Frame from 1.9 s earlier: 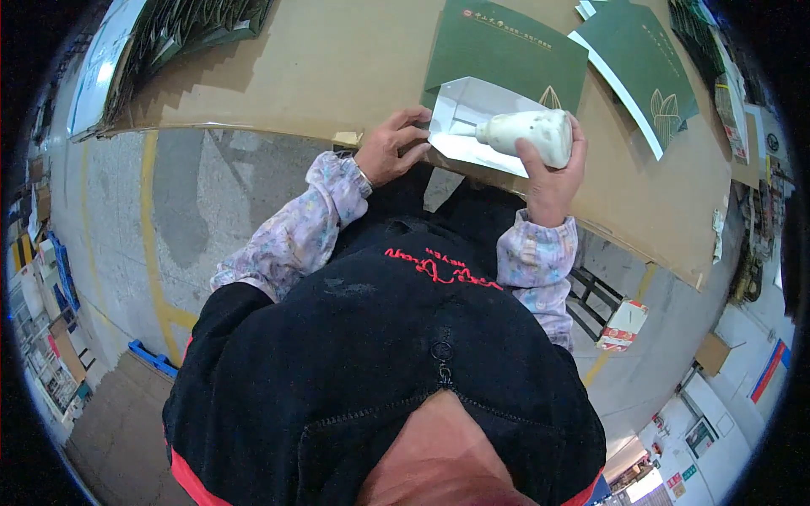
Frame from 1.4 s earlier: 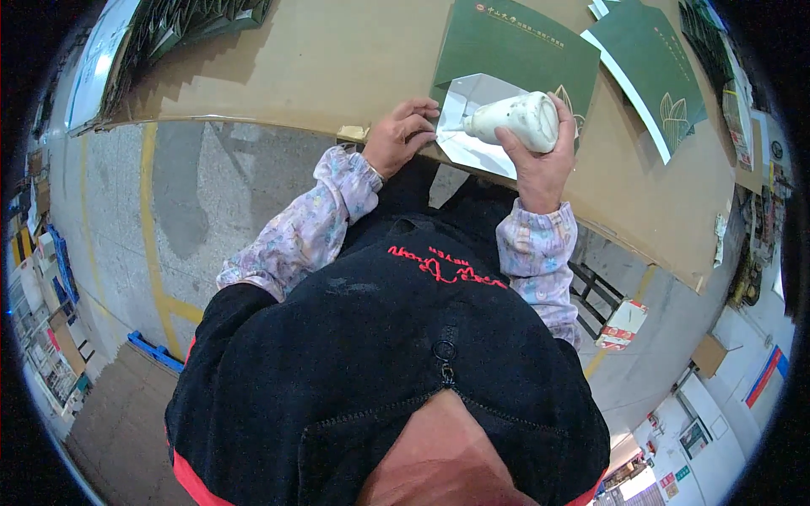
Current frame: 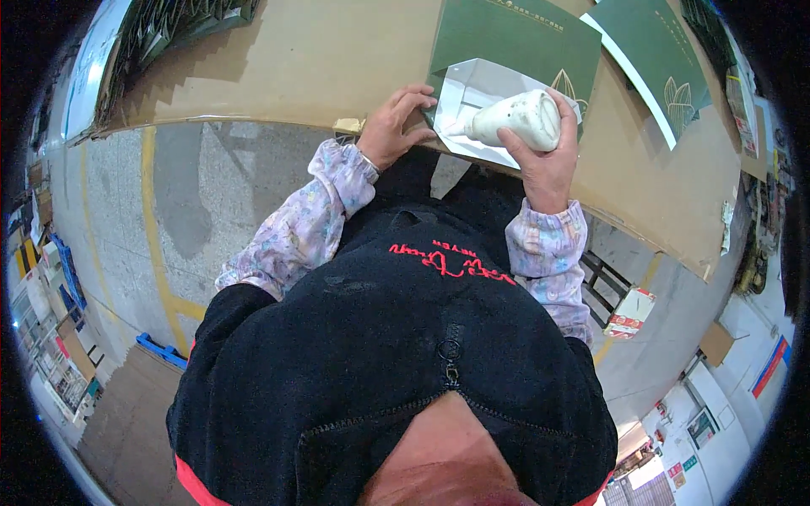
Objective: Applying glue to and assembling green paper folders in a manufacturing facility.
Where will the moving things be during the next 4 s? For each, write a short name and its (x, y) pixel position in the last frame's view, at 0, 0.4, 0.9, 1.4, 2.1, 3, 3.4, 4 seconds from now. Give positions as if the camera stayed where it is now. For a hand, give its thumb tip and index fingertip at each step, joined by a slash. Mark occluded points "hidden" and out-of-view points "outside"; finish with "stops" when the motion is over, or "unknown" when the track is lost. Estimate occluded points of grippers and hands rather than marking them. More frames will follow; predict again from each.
white glue bottle: (514, 121) (516, 124) (519, 127) (516, 121) (541, 148) (592, 181) (590, 178) (618, 192)

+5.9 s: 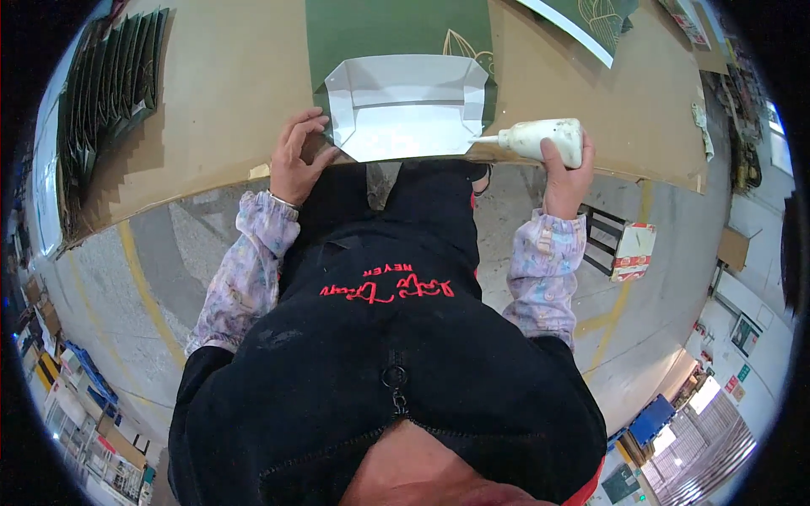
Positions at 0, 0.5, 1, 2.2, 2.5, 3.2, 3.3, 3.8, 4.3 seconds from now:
white glue bottle: (540, 139) (542, 139) (544, 139) (609, 149) stops
left hand: (334, 151)/(323, 125) (335, 151)/(324, 126) (333, 149)/(322, 127) (317, 103)/(320, 81) (318, 106)/(327, 96) (338, 178)/(344, 115) (345, 173)/(346, 118) (366, 123)/(356, 104) (358, 126)/(324, 80)

